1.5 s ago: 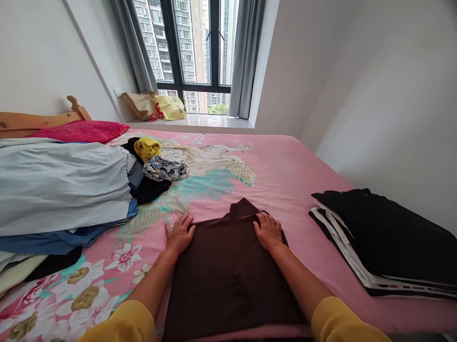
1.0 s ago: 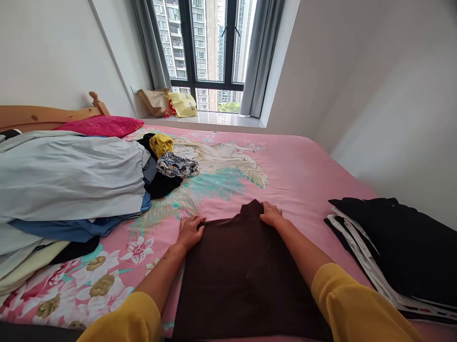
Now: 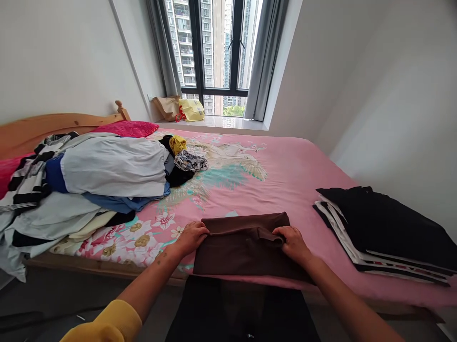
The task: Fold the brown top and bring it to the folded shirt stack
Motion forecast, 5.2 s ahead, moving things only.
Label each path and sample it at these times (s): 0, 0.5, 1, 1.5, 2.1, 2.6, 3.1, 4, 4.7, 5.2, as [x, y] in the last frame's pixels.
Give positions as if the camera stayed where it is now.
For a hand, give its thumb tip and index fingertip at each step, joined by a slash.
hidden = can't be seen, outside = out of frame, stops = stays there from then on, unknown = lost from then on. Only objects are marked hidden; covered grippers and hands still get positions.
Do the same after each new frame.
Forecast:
brown top: [246, 249] [251, 246] [250, 242] [246, 242] [243, 242] [243, 242] [248, 242] [246, 240] stops
left hand: [206, 235]/[210, 235] [237, 248]/[238, 226] [253, 232]/[261, 227] [276, 238]/[277, 226] [271, 233]/[274, 228] [280, 235]/[284, 236] [275, 220]/[283, 217] [282, 223]/[284, 213] [275, 221]/[280, 215] [284, 229]/[289, 222]
right hand: [280, 239]/[273, 235] [280, 234]/[275, 232] [279, 224]/[278, 228] [284, 237]/[282, 234] [273, 233]/[267, 220] [285, 229]/[282, 216] [299, 219]/[291, 219] [292, 219]/[289, 222] [289, 226]/[285, 223] [301, 222]/[295, 215]

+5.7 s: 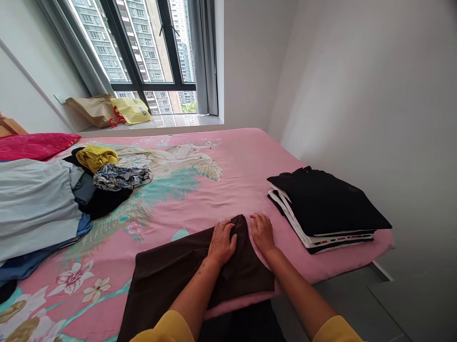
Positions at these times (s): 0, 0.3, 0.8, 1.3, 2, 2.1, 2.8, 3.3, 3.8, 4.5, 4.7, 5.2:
brown top: [196, 266] [196, 265] [190, 267] [192, 275] [195, 280] [195, 282] [192, 275] [197, 269] [203, 267] [203, 262] [203, 261] [200, 264]
left hand: [234, 234]/[235, 225] [231, 232]/[234, 224] [246, 237]/[236, 217] [241, 265]/[242, 250] [258, 297]/[260, 267] [260, 293]/[260, 266] [233, 262]/[240, 250] [250, 249]/[243, 238] [230, 226]/[231, 224] [237, 227]/[239, 222] [241, 230]/[242, 226] [242, 254]/[242, 237]
right hand: [251, 220]/[247, 216] [246, 221]/[244, 217] [257, 221]/[255, 220] [284, 279]/[283, 276] [285, 292]/[278, 287] [287, 291]/[280, 287] [258, 249]/[250, 245] [252, 219]/[251, 213] [252, 221]/[251, 215] [247, 219]/[243, 217] [248, 220]/[244, 218] [244, 219]/[242, 218]

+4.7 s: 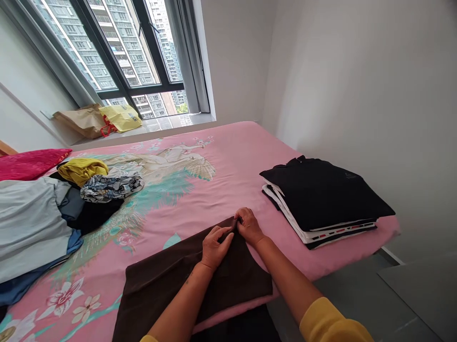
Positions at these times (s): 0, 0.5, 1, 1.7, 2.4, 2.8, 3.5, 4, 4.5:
brown top: [193, 272] [189, 275] [192, 279] [186, 276] [187, 277] [187, 278] [187, 279] [194, 291] [178, 300]
left hand: [231, 235]/[233, 230] [233, 261]/[232, 242] [210, 248]/[219, 239] [215, 256]/[230, 245] [226, 245]/[226, 229] [231, 247]/[228, 229] [233, 247]/[238, 233] [212, 243]/[217, 236] [125, 305]/[142, 290]
right hand: [240, 221]/[236, 220] [236, 221]/[234, 220] [241, 228]/[240, 228] [221, 251]/[218, 253] [228, 246]/[218, 239] [235, 240]/[227, 226] [241, 215]/[239, 211] [229, 235]/[227, 221] [181, 292]/[184, 269]

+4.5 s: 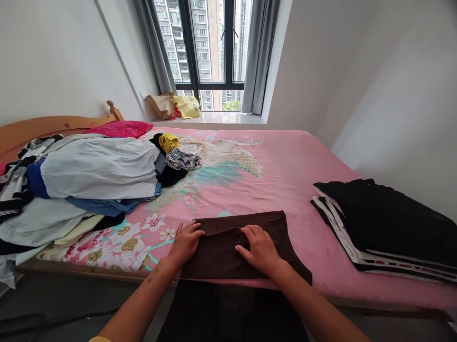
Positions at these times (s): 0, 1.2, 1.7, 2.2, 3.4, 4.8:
brown top: [236, 249] [241, 248] [264, 238] [273, 240] [266, 245] [236, 188]
left hand: [195, 237]/[205, 233] [183, 256]/[186, 238] [241, 223]/[237, 206] [271, 234]/[267, 221] [255, 272]/[252, 249] [214, 206]/[212, 201]
right hand: [240, 244]/[242, 230] [202, 241]/[200, 231] unknown

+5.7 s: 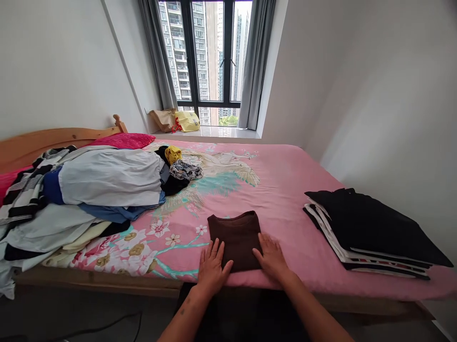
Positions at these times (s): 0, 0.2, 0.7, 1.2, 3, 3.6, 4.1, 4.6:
left hand: [228, 258]/[223, 241] [217, 245]/[212, 232] [214, 226]/[211, 218] [217, 225]/[212, 216] [212, 221]/[214, 218] [211, 222]/[211, 220] [208, 223]/[211, 222] [210, 219]/[210, 219]
right hand: [254, 249]/[257, 234] [261, 240]/[263, 230] [253, 230]/[253, 221] [251, 222]/[254, 213] [258, 218]/[259, 221] [257, 216]/[259, 219] [256, 216]/[257, 219] [255, 216]/[254, 220]

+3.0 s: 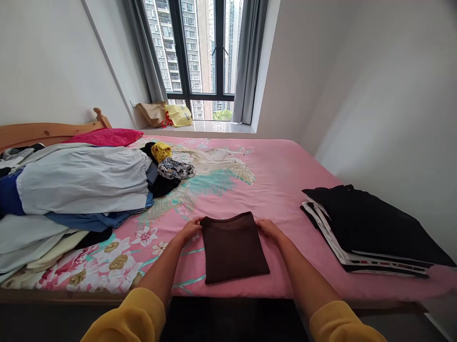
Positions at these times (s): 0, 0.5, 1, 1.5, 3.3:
brown top: [233, 248] [234, 248] [233, 248] [234, 248] [325, 242]
left hand: [204, 227]/[207, 223] [203, 229]/[204, 226] [200, 229]/[204, 228] [202, 225]/[203, 224] [304, 244]/[296, 241]
right hand: [254, 222]/[256, 226] [254, 220]/[256, 223] [253, 220]/[254, 224] [251, 220]/[251, 224] [397, 253]/[362, 229]

